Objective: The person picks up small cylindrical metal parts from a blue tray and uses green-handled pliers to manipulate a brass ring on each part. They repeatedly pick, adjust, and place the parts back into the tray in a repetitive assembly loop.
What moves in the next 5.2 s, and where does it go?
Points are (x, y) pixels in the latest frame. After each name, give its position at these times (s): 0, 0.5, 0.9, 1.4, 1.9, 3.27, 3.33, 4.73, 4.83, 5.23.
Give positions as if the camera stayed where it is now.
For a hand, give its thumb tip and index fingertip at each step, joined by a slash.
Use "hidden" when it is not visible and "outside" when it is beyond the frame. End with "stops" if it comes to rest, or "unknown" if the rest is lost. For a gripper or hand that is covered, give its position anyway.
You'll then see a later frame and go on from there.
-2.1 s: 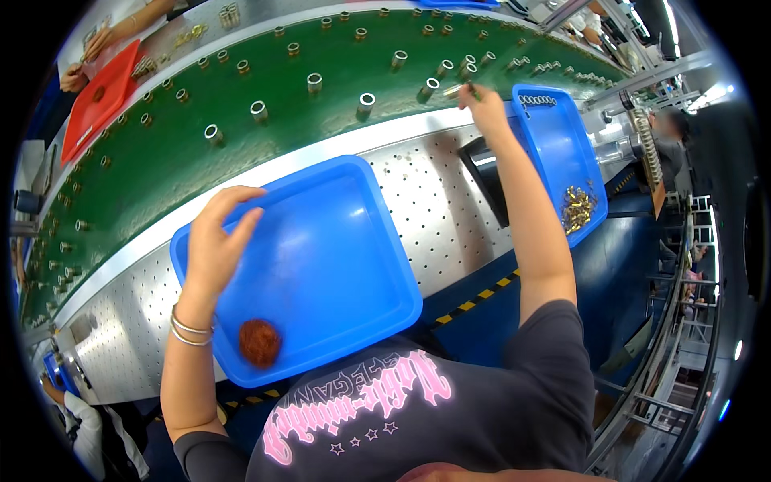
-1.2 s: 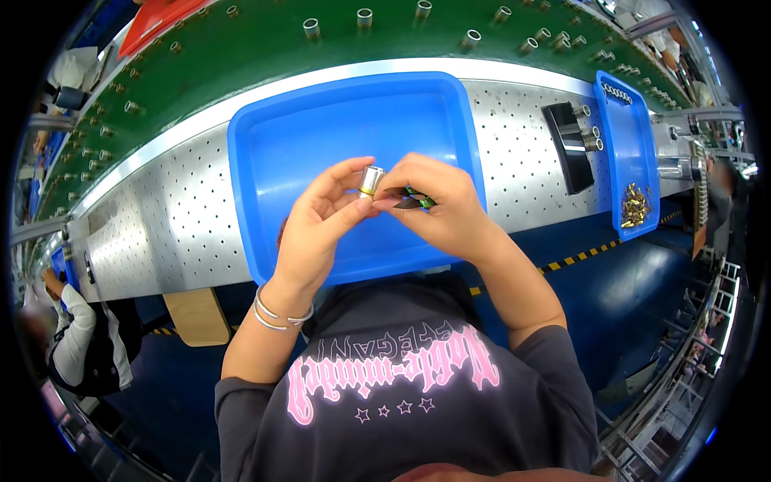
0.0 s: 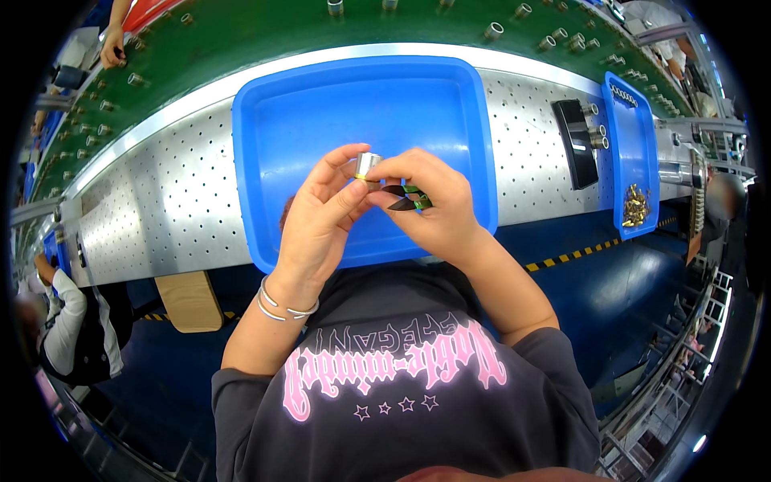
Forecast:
green-handled snips: (408, 198) (432, 172) (430, 172) (436, 186) (441, 162) (432, 140) (429, 138) (529, 144) (520, 144) (502, 109)
silver cylinder with brass ring: (367, 167) (369, 168) (360, 159) (357, 160) (376, 180) (380, 177) (377, 176) (368, 165) (370, 165) (378, 176)
left hand: (363, 178)/(365, 148) (355, 176)/(365, 146) (351, 170)/(353, 138) (357, 172)/(343, 131) (373, 197)/(369, 153) (374, 192)/(377, 154) (376, 193)/(378, 154) (363, 179)/(363, 143) (365, 182)/(363, 146) (377, 193)/(375, 155)
right hand: (381, 196)/(379, 178) (391, 178)/(393, 178) (390, 184)/(394, 181) (401, 193)/(399, 177) (409, 171)/(410, 170) (398, 164)/(393, 165) (390, 161)/(385, 162) (476, 151)/(463, 154) (463, 151)/(451, 155) (440, 121)/(421, 115)

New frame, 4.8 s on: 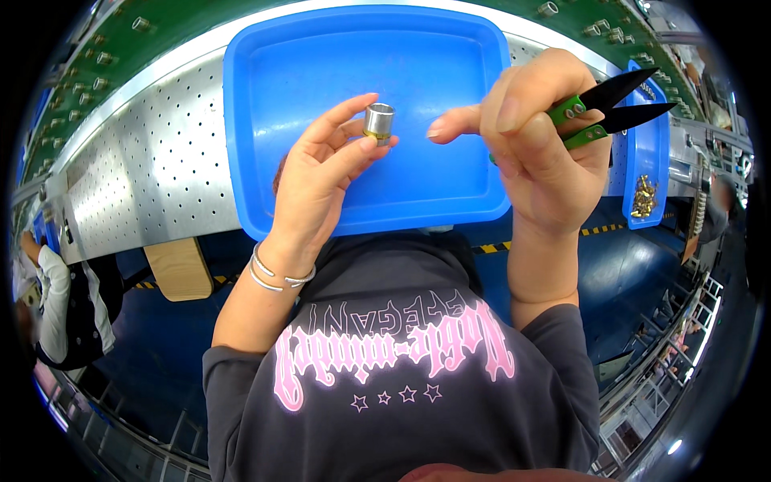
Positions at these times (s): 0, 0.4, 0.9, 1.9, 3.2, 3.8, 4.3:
green-handled snips: (590, 116) (574, 70) (415, 118) (423, 123) (424, 137) (428, 145) (429, 137)
silver cylinder with brass ring: (379, 122) (388, 135) (354, 107) (363, 113) (370, 121) (376, 129) (359, 114)
left hand: (373, 140)/(372, 99) (386, 153)/(385, 110) (354, 123)/(346, 86) (355, 129)/(357, 90) (377, 143)/(370, 94) (376, 143)/(381, 99) (366, 131)/(359, 90)
right hand: (519, 111)/(501, 113) (496, 69)/(465, 60) (392, 124)/(400, 101) (394, 135)/(404, 114) (407, 140)/(405, 118) (410, 144)/(411, 125) (405, 144)/(413, 117)

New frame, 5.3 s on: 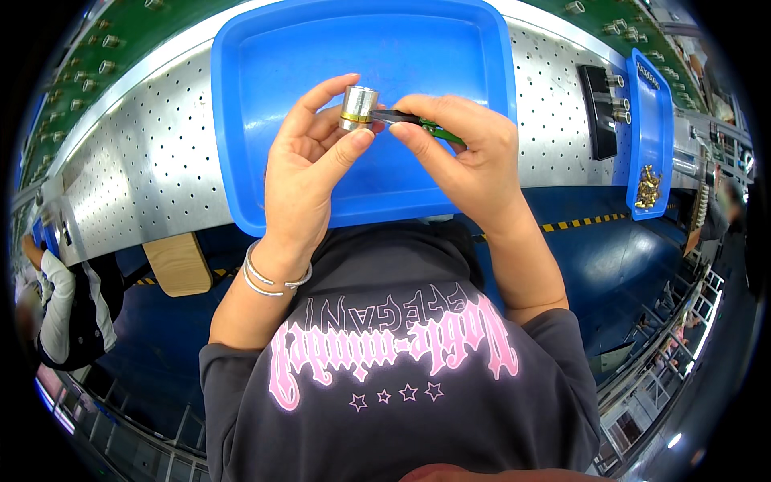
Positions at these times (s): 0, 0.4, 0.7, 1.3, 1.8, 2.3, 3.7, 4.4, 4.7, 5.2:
green-handled snips: (422, 124) (424, 128) (422, 130) (434, 125) (515, 63) (621, 41) (566, 50) (489, 101) (448, 150) (455, 127)
silver cylinder with brass ring: (358, 107) (359, 110) (359, 111) (361, 111) outside outside stops
silver cylinder with brass ring: (575, 7) (575, 7) (575, 7) (575, 7) (575, 7) (575, 7) (596, 24) (424, 130) (414, 125) (381, 124)
silver cylinder with brass ring: hidden hidden hidden hidden hidden (616, 38) (513, 54) stops
left hand: (372, 134)/(354, 79) (372, 135)/(355, 81) (372, 134)/(355, 82) (374, 134)/(359, 86) outside outside (383, 145)/(402, 119) (385, 137)/(383, 88) (382, 143)/(378, 85) (363, 127)/(366, 86)
right hand: (397, 127)/(402, 112) (397, 131)/(403, 115) (397, 134)/(400, 117) (405, 126)/(404, 110) (491, 48)/(485, 41) (615, 37)/(618, 35) (543, 34)/(533, 38) (441, 89)/(428, 86) (407, 138)/(406, 117) (398, 132)/(399, 127)

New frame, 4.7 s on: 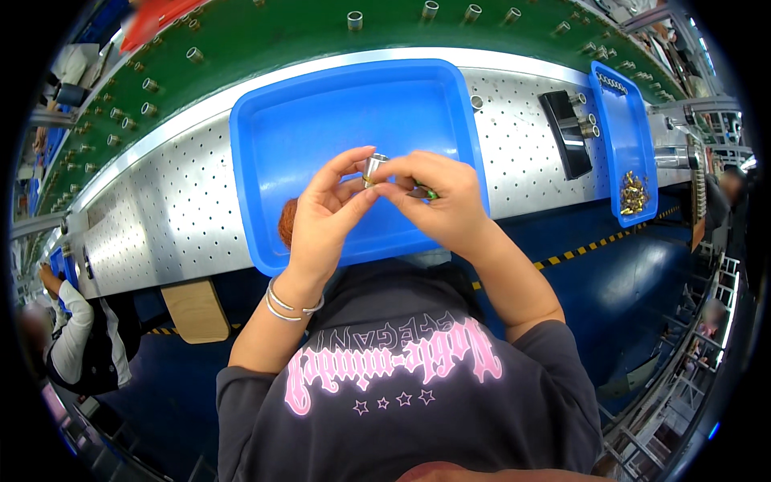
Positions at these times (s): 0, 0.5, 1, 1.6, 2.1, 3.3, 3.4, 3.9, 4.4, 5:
green-handled snips: (422, 190) (423, 172) (439, 169) (435, 172) (474, 133) (444, 96) (446, 87) (530, 103) (442, 93) (390, 178)
silver cylinder with brass ring: (375, 170) (361, 170) (355, 167) (355, 169) (362, 175) (380, 185) (384, 188) (362, 174) (350, 170) (340, 168)
left hand: (373, 191)/(367, 148) (357, 180)/(358, 149) (346, 176)/(352, 146) (351, 182)/(345, 143) (354, 185)/(356, 152) (380, 202)/(372, 156) (383, 203)/(374, 155) (365, 190)/(361, 153) (353, 183)/(349, 150) (345, 183)/(335, 147)
right hand: (391, 185)/(388, 170) (382, 181)/(383, 177) (392, 182)/(393, 178) (397, 191)/(403, 179) (439, 133)/(432, 144) (404, 97)/(394, 110) (419, 77)/(409, 86) (531, 86)/(506, 90) (438, 80)/(412, 71) (374, 182)/(377, 170)

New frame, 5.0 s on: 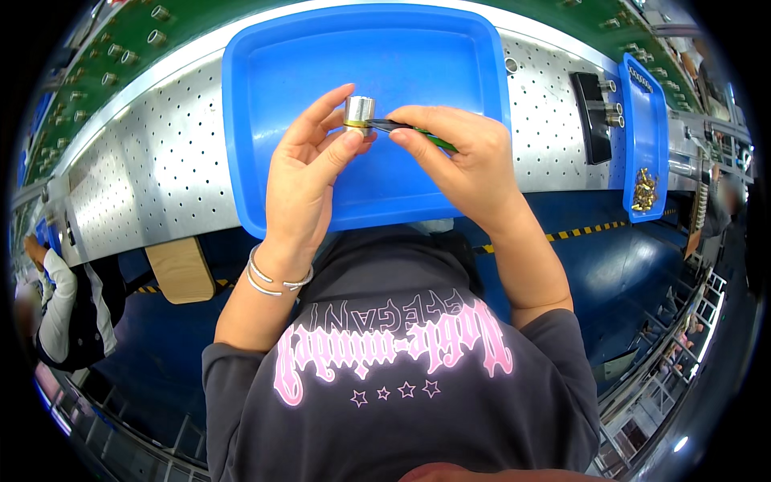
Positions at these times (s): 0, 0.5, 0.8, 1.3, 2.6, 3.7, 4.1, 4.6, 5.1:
green-handled snips: (416, 133) (419, 134) (417, 124) (420, 124) (438, 135) (423, 135) (438, 124) outside (529, 78)
silver cylinder with brass ring: (358, 114) (365, 117) (362, 112) (361, 113) (363, 128) (363, 114) (374, 119) outside outside
left hand: (360, 133)/(350, 90) (364, 134)/(354, 91) (354, 127)/(354, 86) (357, 123)/(357, 90) (372, 142)/(376, 98) (371, 131)/(362, 86) (375, 137)/(372, 92) (369, 159)/(379, 149) (376, 148)/(387, 141)
right hand: (396, 135)/(400, 122) (401, 136)/(403, 124) (387, 139)/(394, 121) (392, 124)/(399, 113) (409, 137)/(414, 115) (400, 136)/(400, 120) (397, 130)/(397, 115) outside (510, 71)/(513, 65)

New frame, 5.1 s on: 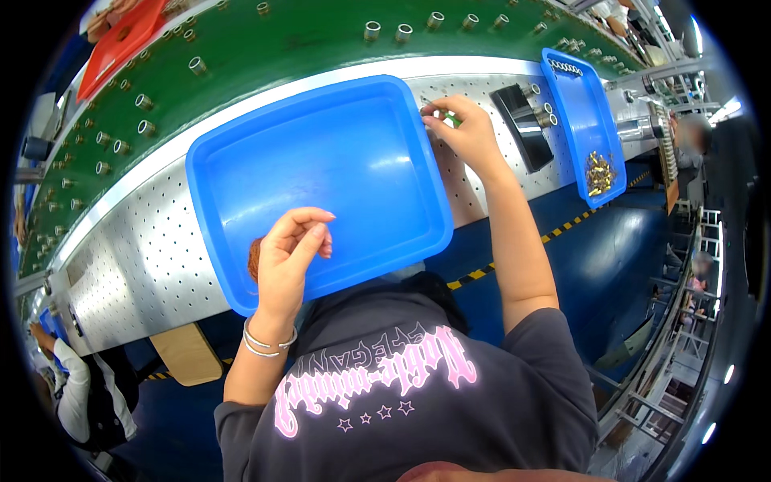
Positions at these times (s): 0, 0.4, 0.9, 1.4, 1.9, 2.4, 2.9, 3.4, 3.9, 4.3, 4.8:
green-handled snips: (448, 117) (468, 114) (400, 184) (340, 239) (370, 210) (391, 217) (391, 192) (371, 196) (391, 139) (422, 163) (404, 141)
silver cylinder with brass ring: (430, 117) (429, 116) (331, 217) (315, 221) (291, 210) (293, 206) (336, 235) (316, 222) (323, 226) (299, 212) (298, 215)
left hand: (320, 227)/(329, 218) (330, 228)/(338, 210) (335, 233)/(313, 182) (323, 237)/(292, 183) (293, 221)/(290, 186) (294, 216)/(286, 177) (335, 247)/(328, 202) (315, 233)/(313, 197) (326, 239)/(317, 194) (302, 223)/(296, 187) (306, 225)/(300, 189)
right hand: (430, 117)/(432, 109) (443, 115)/(440, 113) (373, 189)/(367, 181) (325, 243)/(319, 233) (337, 229)/(342, 227) (365, 226)/(361, 215) (364, 212)/(360, 205) (342, 215)/(341, 217) (367, 138)/(360, 149) (390, 166)/(381, 177) (370, 145)/(353, 152)

